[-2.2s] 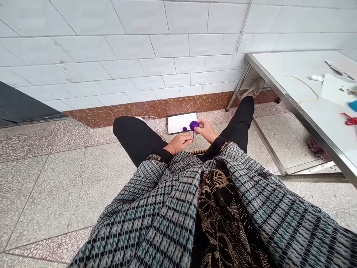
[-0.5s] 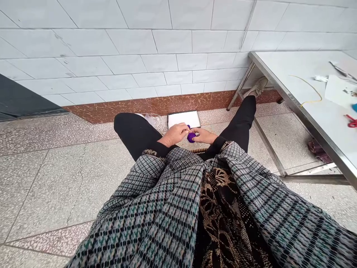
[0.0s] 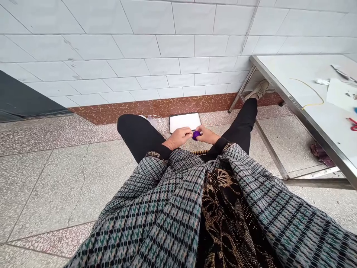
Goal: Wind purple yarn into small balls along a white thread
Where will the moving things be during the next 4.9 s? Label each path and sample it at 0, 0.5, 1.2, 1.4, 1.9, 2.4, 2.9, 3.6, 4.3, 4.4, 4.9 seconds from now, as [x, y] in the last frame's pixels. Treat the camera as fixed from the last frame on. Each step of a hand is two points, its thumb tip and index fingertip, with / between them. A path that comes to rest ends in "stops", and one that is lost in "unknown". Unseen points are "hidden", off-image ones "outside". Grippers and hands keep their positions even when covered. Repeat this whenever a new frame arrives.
large purple yarn ball: [196, 135] [196, 132] [194, 129] [197, 125] [198, 123] [197, 128] [199, 124] [194, 139] [197, 121] [197, 125] [196, 129]
right hand: [195, 138]/[196, 131] [195, 140]/[195, 134] [195, 133]/[195, 127] [195, 127]/[199, 123] [196, 126]/[200, 122] [195, 132]/[197, 126] [197, 126]/[200, 122] [195, 141]/[194, 133] [196, 128]/[198, 121] [196, 130]/[199, 124] [196, 131]/[197, 126]

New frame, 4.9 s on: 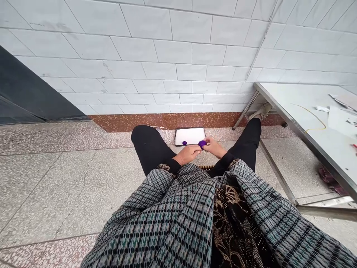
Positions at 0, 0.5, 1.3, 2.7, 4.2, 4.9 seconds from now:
large purple yarn ball: [202, 144] [200, 133] [199, 123] [196, 100] [196, 107] [195, 111]
small purple yarn ball: [185, 143] [185, 143] [185, 143] [185, 143] [189, 136] hidden
left hand: [199, 152]/[199, 155] [199, 145]/[200, 149] [198, 137]/[198, 140] unknown
right hand: [202, 146]/[204, 140] [200, 135]/[200, 129] [198, 126]/[201, 121] [198, 100]/[195, 98] [195, 109]/[196, 105] [196, 110]/[194, 106]

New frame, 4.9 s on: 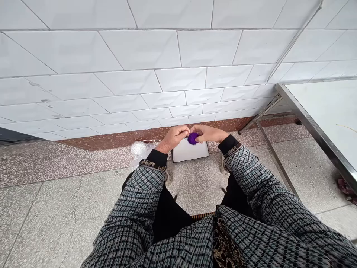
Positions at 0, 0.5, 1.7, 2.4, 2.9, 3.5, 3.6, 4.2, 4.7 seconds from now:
large purple yarn ball: [193, 138] [196, 136] [191, 137] [197, 122] [196, 125] [197, 120] [195, 125] [195, 129] [198, 123]
small purple yarn ball: hidden hidden [197, 147] [193, 155] [199, 154] [206, 153] [205, 152] [198, 152] [192, 152]
left hand: [190, 132]/[187, 137] [192, 138]/[190, 142] [186, 132]/[186, 136] [190, 135]/[188, 140] [190, 136]/[189, 140] [192, 140]/[191, 144] [194, 143]/[192, 147] stops
right hand: [196, 139]/[192, 131] [197, 139]/[194, 131] [195, 141]/[189, 134] [196, 126]/[195, 121] [196, 131]/[194, 124] [195, 125]/[195, 120] [194, 130]/[195, 124] [194, 133]/[196, 127] [196, 128]/[199, 122]

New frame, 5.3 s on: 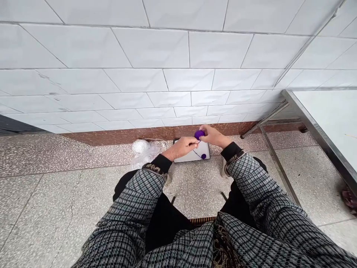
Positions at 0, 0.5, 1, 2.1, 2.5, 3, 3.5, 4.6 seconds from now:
large purple yarn ball: [200, 135] [201, 123] [200, 131] [202, 123] [200, 125] [202, 133] [202, 138] [199, 144]
small purple yarn ball: [204, 156] [203, 144] [197, 148] [200, 146] [195, 147] [193, 152] stops
left hand: [196, 144]/[195, 148] [198, 144]/[195, 149] [196, 144]/[195, 148] [198, 147]/[197, 151] [192, 142]/[191, 146] stops
right hand: [199, 138]/[200, 132] [199, 127]/[203, 121] [200, 137]/[200, 130] [201, 126]/[205, 122] [200, 131]/[200, 124] [203, 138]/[201, 130] [203, 143]/[200, 135] [202, 148]/[196, 139]

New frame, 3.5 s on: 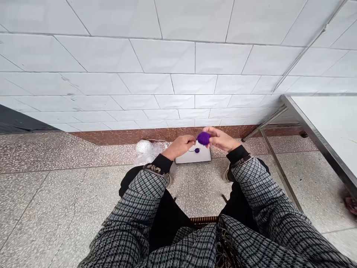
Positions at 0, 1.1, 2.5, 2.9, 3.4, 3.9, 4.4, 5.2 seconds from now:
large purple yarn ball: [204, 138] [202, 144] [203, 139] [203, 129] [202, 133] [200, 142] [203, 142] [199, 148]
small purple yarn ball: [197, 150] [197, 150] [197, 150] [197, 150] [194, 150] [181, 156] [184, 159] [189, 161]
right hand: [205, 143]/[203, 135] [204, 148]/[199, 139] [202, 142]/[203, 136] [202, 134]/[205, 128] [203, 139]/[204, 131] [203, 147]/[202, 138] [202, 146]/[202, 139] [202, 152]/[198, 144]

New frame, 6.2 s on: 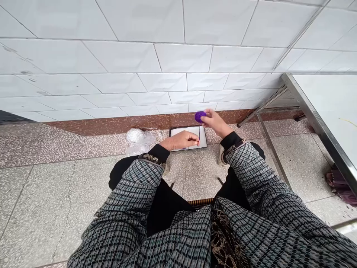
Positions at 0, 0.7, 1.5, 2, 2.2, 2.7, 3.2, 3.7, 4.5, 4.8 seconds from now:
large purple yarn ball: [200, 117] [199, 117] [198, 126] [205, 111] [197, 130] [201, 116] [206, 110] [194, 135] [202, 113] [196, 140]
left hand: [197, 143]/[196, 146] [197, 140]/[195, 143] [195, 140]/[192, 143] [196, 140]/[193, 144] [193, 136]/[192, 140] [195, 140]/[194, 144] [191, 134]/[191, 138] [188, 129]/[188, 133] [195, 143]/[194, 146] [189, 133]/[190, 136]
right hand: [199, 119]/[202, 115] [197, 119]/[201, 114] [198, 130]/[198, 123] [203, 113]/[204, 109] [197, 135]/[195, 128] [199, 119]/[201, 114] [204, 114]/[203, 109] [198, 139]/[193, 131] [200, 113]/[204, 112] [198, 142]/[194, 133]

